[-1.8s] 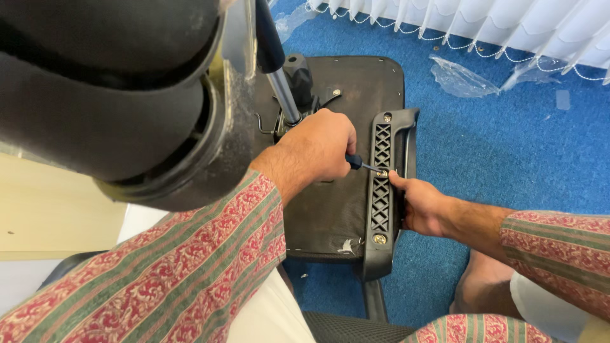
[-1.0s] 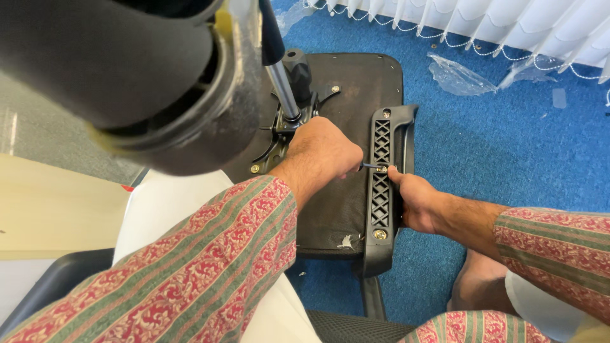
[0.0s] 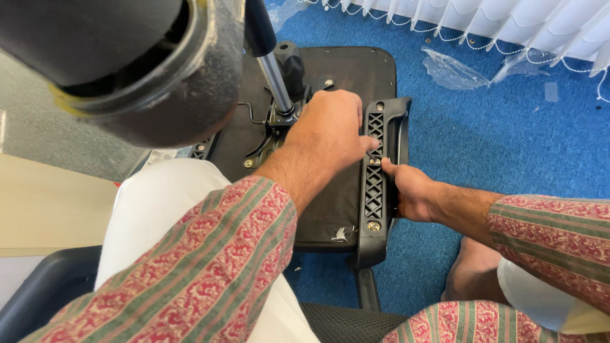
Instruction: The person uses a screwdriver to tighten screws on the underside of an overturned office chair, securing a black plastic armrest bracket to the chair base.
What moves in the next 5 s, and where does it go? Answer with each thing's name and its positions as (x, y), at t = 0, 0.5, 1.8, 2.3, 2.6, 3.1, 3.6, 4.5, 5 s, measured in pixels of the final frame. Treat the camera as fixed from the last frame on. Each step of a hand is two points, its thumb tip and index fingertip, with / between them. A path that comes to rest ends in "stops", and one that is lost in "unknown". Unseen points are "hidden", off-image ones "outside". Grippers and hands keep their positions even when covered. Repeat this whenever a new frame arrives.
black-handled screwdriver: (366, 152) hidden hidden (354, 141) (357, 136) (354, 121) (351, 131) (370, 126) (364, 141)
left hand: (374, 145)/(356, 128) (361, 150)/(349, 134) (359, 136)/(341, 135) (358, 158)/(346, 127) (372, 149)/(358, 140) (362, 124)/(344, 135) (358, 139)/(336, 117) (375, 136)/(354, 129) (361, 111)/(331, 123)

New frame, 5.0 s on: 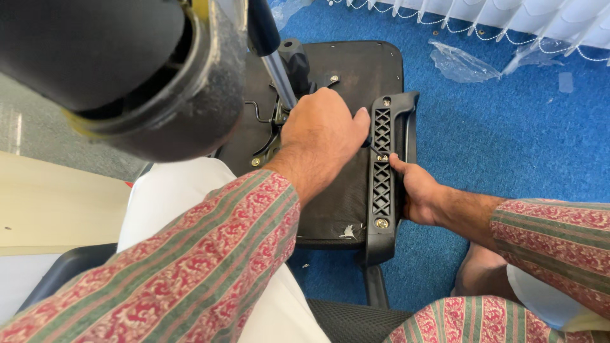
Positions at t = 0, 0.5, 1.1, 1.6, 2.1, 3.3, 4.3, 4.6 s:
black-handled screwdriver: (367, 142) (359, 147) (366, 153) (373, 157) (351, 148) (349, 117) (348, 118) (350, 126)
left hand: (364, 113)/(335, 125) (364, 138)/(329, 146) (367, 165)/(343, 161) (367, 155)/(342, 168) (342, 132)/(323, 146) (353, 107)/(332, 112) (352, 120)/(329, 100) (358, 123)/(332, 105)

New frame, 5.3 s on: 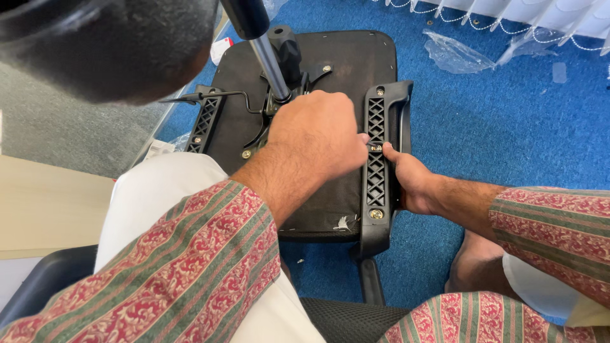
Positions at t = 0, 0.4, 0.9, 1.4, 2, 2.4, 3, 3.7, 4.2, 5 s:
black-handled screwdriver: (368, 147) (371, 146) (374, 146) (356, 143) (360, 137) (363, 140) (369, 145) (373, 145) (371, 147) (365, 142)
left hand: (364, 143)/(333, 138) (376, 143)/(348, 141) (362, 132)/(337, 143) (341, 128)/(317, 136) (350, 126)/(321, 139) (353, 130)/(322, 138) (359, 134)/(329, 141) (363, 137)/(334, 144) (377, 156)/(347, 163) (372, 148)/(341, 154)

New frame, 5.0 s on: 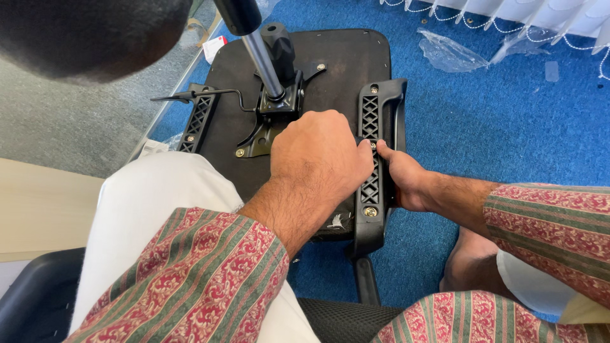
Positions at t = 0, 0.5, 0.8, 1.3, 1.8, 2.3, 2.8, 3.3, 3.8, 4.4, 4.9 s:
black-handled screwdriver: (360, 141) (362, 142) (362, 143) (357, 147) (359, 141) (364, 143) (364, 145) (365, 145) (367, 146) (371, 147) (374, 149)
left hand: (367, 148)/(336, 154) (369, 149)/(337, 154) (367, 156)/(338, 161) (366, 161)/(327, 160) (354, 156)/(332, 147) (357, 140)/(324, 138) (349, 139)/(322, 136) (349, 139)/(324, 138) (352, 136)/(327, 134) (373, 152)/(351, 160) (356, 146)/(343, 162)

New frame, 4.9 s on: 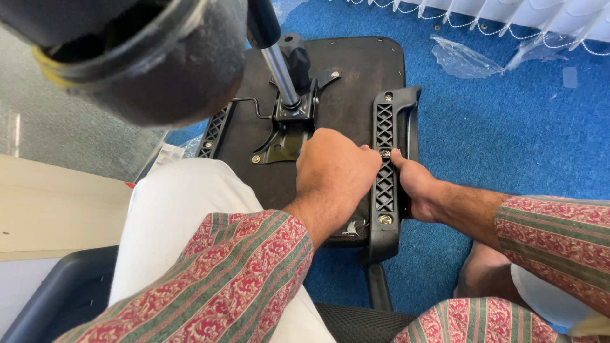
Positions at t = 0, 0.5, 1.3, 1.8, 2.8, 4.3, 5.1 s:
black-handled screwdriver: (383, 154) (359, 157) (361, 152) (355, 152) (372, 148) (374, 148) (357, 141)
left hand: (366, 152)/(353, 167) (342, 148)/(340, 163) (344, 145)/(331, 154) (336, 155)/(318, 157) (361, 141)/(332, 140) (361, 135)/(334, 141) (371, 152)/(332, 145)

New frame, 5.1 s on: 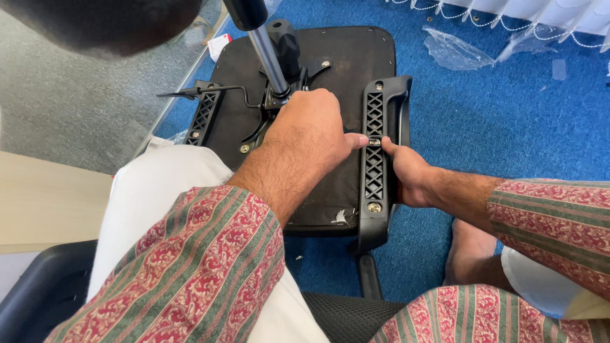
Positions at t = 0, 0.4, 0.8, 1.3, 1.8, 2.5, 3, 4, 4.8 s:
black-handled screwdriver: (351, 134) (352, 128) (365, 139) (361, 132) hidden hidden (346, 146) (347, 128) (358, 135)
left hand: (365, 146)/(325, 138) (355, 137)/(327, 124) (356, 137)/(329, 124) (355, 135)/(330, 123) (354, 124)/(330, 119) (360, 127)/(345, 138) (327, 135)/(328, 147) (340, 113)/(306, 123) (341, 133)/(315, 130)

